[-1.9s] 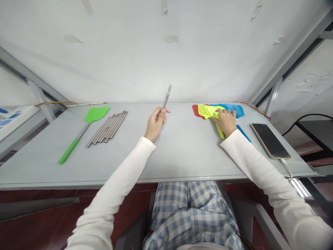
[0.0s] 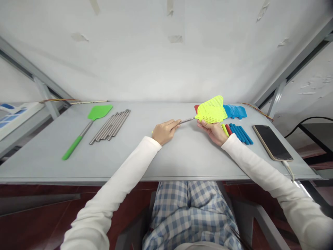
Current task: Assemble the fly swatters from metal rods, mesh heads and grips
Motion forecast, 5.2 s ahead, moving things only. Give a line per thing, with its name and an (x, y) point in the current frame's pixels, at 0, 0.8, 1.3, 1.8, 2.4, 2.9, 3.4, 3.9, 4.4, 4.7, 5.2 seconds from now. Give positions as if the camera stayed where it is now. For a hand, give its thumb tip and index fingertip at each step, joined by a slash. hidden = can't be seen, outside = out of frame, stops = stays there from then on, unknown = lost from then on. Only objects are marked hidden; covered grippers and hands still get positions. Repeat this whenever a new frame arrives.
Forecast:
metal rod: (186, 121) (176, 113) (84, 125) (94, 123) (95, 128) stops
yellow grip: hidden hidden (75, 137) (78, 141) (81, 145) stops
yellow mesh swatter head: (211, 110) (203, 96) (93, 106) (107, 111) stops
metal rod: hidden hidden hidden hidden hidden (173, 119) (175, 120) (175, 121) (171, 110) (177, 98) (190, 118)
yellow grip: (222, 128) (222, 128) (222, 128) (222, 128) (220, 128) (203, 130) (202, 124) (197, 126) (184, 128) (180, 125) (174, 123)
yellow mesh swatter head: hidden (218, 112) (218, 112) (218, 112) (218, 112) (218, 112) (218, 112) (218, 112) (215, 111) (215, 112) (214, 100)
left hand: (179, 125)/(182, 122) (170, 120)/(172, 117) (86, 128)/(84, 129) (98, 126)/(100, 127) (127, 126)/(124, 126) (176, 120)/(176, 123) (178, 120)/(176, 119) (187, 124)/(184, 123) (178, 114)/(177, 118) (174, 110)/(176, 111) (180, 123)/(182, 119)
right hand: (200, 121)/(200, 112) (199, 120)/(196, 119) (197, 126)/(197, 126) (196, 126)/(197, 127) (216, 120)/(212, 119) (201, 131)/(198, 126) (201, 124)/(198, 123) (196, 127)/(194, 125) (208, 120)/(211, 110) (219, 118)/(216, 114) (215, 110)/(216, 109)

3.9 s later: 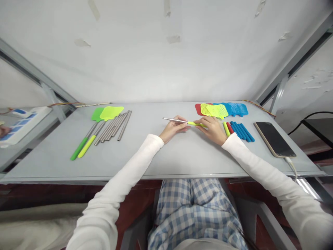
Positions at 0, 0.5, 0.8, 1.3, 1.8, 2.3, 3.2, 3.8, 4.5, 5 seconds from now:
metal rod: (176, 121) (171, 110) (177, 97) (191, 117) (189, 117) (191, 117) (188, 115) (100, 121) (120, 119) (113, 123)
yellow grip: (197, 125) (184, 127) (180, 125) (175, 122) (174, 122) hidden hidden hidden hidden hidden
yellow mesh swatter head: (217, 110) (215, 109) (215, 110) (214, 98) (213, 107) (216, 107) (212, 105) (109, 103) (131, 103) (120, 107)
left hand: (187, 123)/(185, 122) (179, 114)/(178, 118) (174, 110)/(176, 111) (181, 122)/(182, 119) (180, 121)/(182, 118) (181, 122)/(183, 118) (181, 121)/(182, 118) (98, 128)/(99, 129) (119, 126)/(120, 126) (113, 129)/(115, 128)
right hand: (196, 126)/(194, 124) (208, 118)/(212, 108) (220, 116)/(217, 112) (215, 109)/(216, 107) (207, 115)/(208, 111) (206, 116)/(207, 113) (202, 116)/(201, 115) (199, 122)/(199, 122) stops

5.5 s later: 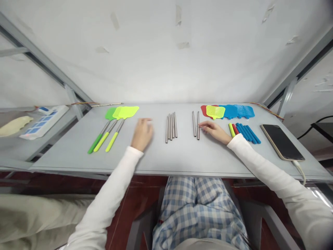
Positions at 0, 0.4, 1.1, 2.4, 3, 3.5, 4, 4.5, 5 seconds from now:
metal rod: hidden hidden hidden (180, 115) (180, 115) (183, 118) (169, 98) (196, 114) (199, 118)
yellow grip: (232, 130) (232, 130) (220, 121) (210, 119) (208, 118) (207, 118) (179, 125) hidden hidden
yellow mesh swatter head: (215, 112) (215, 112) (215, 112) (215, 112) (215, 112) (215, 112) (214, 113) (218, 111) (219, 104)
left hand: (150, 126)/(152, 121) (199, 126)/(200, 124) (186, 124)/(183, 124) (184, 116)/(183, 115) (185, 115)/(184, 115) (196, 118)/(201, 117) (170, 99)/(177, 111) (189, 119)/(186, 119) (192, 123)/(191, 120)
right hand: (202, 128)/(199, 127) (209, 122)/(204, 121) (218, 121)/(220, 117) (215, 121)/(210, 119) (215, 120)/(209, 118) (212, 119)/(206, 117) (212, 123)/(214, 115) (220, 113)/(219, 114) (221, 113)/(224, 111)

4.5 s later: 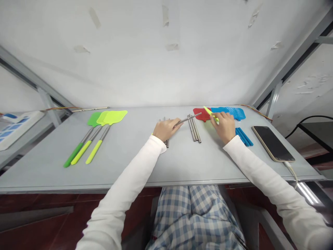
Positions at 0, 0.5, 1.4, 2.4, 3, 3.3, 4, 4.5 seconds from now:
metal rod: (188, 118) (191, 122) (190, 123) (187, 121) (122, 131) (115, 131) (114, 135) (114, 135)
yellow grip: hidden hidden (158, 133) (156, 133) hidden hidden (102, 157) (102, 157)
yellow mesh swatter head: (210, 114) (211, 107) (217, 111) (214, 111) (130, 114) (123, 117) stops
red grip: (228, 132) (228, 132) (228, 132) (228, 132) (228, 132) (228, 132) (226, 136) (225, 139)
left hand: (181, 123)/(178, 123) (184, 127)/(184, 124) (183, 127)/(183, 123) (184, 125)/(182, 123) (120, 137)/(118, 133) (114, 138)/(112, 135) (194, 131)/(194, 130) (178, 128)/(178, 123)
right hand: (212, 116)/(212, 116) (214, 116)/(216, 114) (206, 120)/(206, 116) (202, 119)/(199, 120) (202, 123)/(205, 125) (200, 128)/(201, 128) (218, 119)/(216, 119) (214, 128)/(211, 125)

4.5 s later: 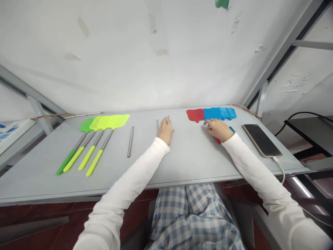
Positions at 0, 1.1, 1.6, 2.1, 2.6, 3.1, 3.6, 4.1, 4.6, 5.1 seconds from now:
metal rod: hidden (179, 126) (177, 124) (176, 124) (177, 125) (163, 118) (166, 114) (188, 121) (186, 123) (185, 122)
red grip: (217, 138) (199, 127) (199, 126) (199, 126) (197, 127) (185, 126) (173, 136) (165, 131) (157, 126) (156, 128)
red mesh swatter head: (196, 115) (196, 115) (196, 115) (196, 115) (196, 115) (194, 114) (195, 123) (198, 115) (202, 108) (208, 110)
left hand: (172, 129)/(172, 125) (177, 125)/(176, 123) (177, 125)/(177, 123) (179, 125)/(176, 123) (190, 129)/(189, 126) (175, 117)/(173, 122) (168, 113)/(172, 121) (182, 125)/(181, 121) (180, 125)/(182, 120) (179, 125)/(180, 119)
right hand: (207, 128)/(204, 125) (198, 127)/(199, 128) (198, 126)/(199, 126) (198, 126)/(198, 126) (193, 128)/(194, 128) (198, 123)/(197, 119) (196, 131)/(199, 124) (205, 122)/(203, 112) (206, 115)/(206, 117) (200, 119)/(201, 117)

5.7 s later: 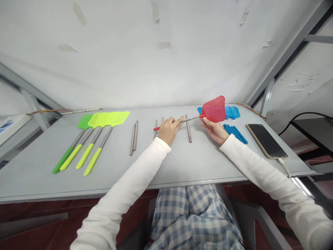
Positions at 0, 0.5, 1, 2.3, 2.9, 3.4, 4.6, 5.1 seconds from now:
metal rod: (187, 120) (189, 123) (187, 124) (119, 132) stops
red grip: (158, 128) (159, 133) (158, 134) hidden (111, 152) stops
red mesh swatter head: (214, 110) (215, 112) (213, 112) (126, 117) stops
metal rod: (188, 128) (188, 128) (188, 128) (188, 128) (188, 128) (186, 129) (178, 124) (177, 124)
blue grip: (228, 132) (228, 132) (228, 132) (228, 132) hidden hidden (205, 128) (205, 129)
left hand: (182, 123)/(183, 117) (186, 125)/(188, 120) (186, 126)/(188, 121) (117, 141)/(117, 133) (140, 141)/(142, 136) (187, 131)/(187, 126) (179, 123)/(177, 121) (176, 123)/(174, 121)
right hand: (204, 118)/(204, 116) (202, 121)/(203, 119) (201, 122)/(201, 120) (198, 128)/(200, 129) (213, 124)/(216, 123) (205, 128)/(202, 125) (201, 128)/(201, 125) (200, 131)/(203, 129)

